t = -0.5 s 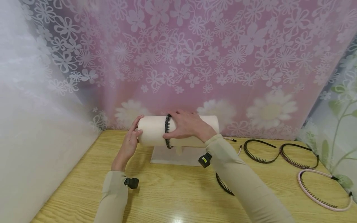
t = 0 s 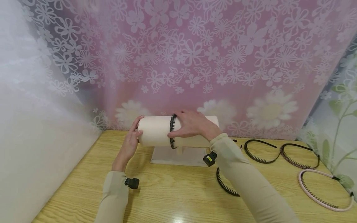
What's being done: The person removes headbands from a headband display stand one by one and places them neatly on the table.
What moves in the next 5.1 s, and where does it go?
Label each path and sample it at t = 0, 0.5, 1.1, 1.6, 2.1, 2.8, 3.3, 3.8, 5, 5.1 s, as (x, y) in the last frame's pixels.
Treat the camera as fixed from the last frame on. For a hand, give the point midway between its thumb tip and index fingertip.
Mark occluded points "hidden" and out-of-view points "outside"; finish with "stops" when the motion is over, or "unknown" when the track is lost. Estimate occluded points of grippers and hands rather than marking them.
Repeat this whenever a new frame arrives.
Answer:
black toothed headband: (172, 131) (178, 131) (181, 131) (184, 131) (187, 131) (192, 131) (198, 131) (201, 131) (207, 132) (208, 132)
right hand: (174, 123) (180, 122) (183, 123) (186, 123) (188, 123) (193, 124) (199, 123) (203, 124) (209, 125) (209, 125)

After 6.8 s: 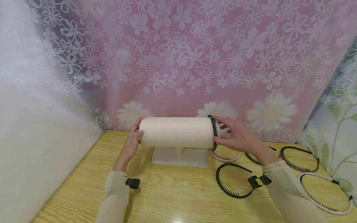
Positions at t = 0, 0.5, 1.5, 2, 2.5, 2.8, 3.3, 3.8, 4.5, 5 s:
black toothed headband: (215, 132) (216, 132) (217, 131) (217, 130) (218, 130) (219, 129) (223, 131) (229, 135) (234, 142) (241, 150)
right hand: (216, 127) (218, 130) (220, 131) (220, 131) (221, 131) (222, 131) (226, 134) (232, 139) (239, 148) (245, 157)

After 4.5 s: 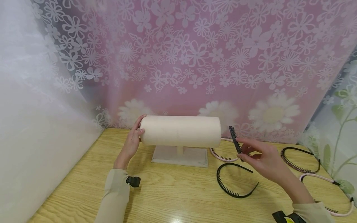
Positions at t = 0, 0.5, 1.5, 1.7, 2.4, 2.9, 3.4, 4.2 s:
black toothed headband: (236, 142) (243, 150) (259, 166) (263, 170) (271, 175) (274, 178) (274, 179) hidden
right hand: (241, 148) (247, 157) (264, 174) (266, 176) (271, 185) (270, 186) (267, 187) unknown

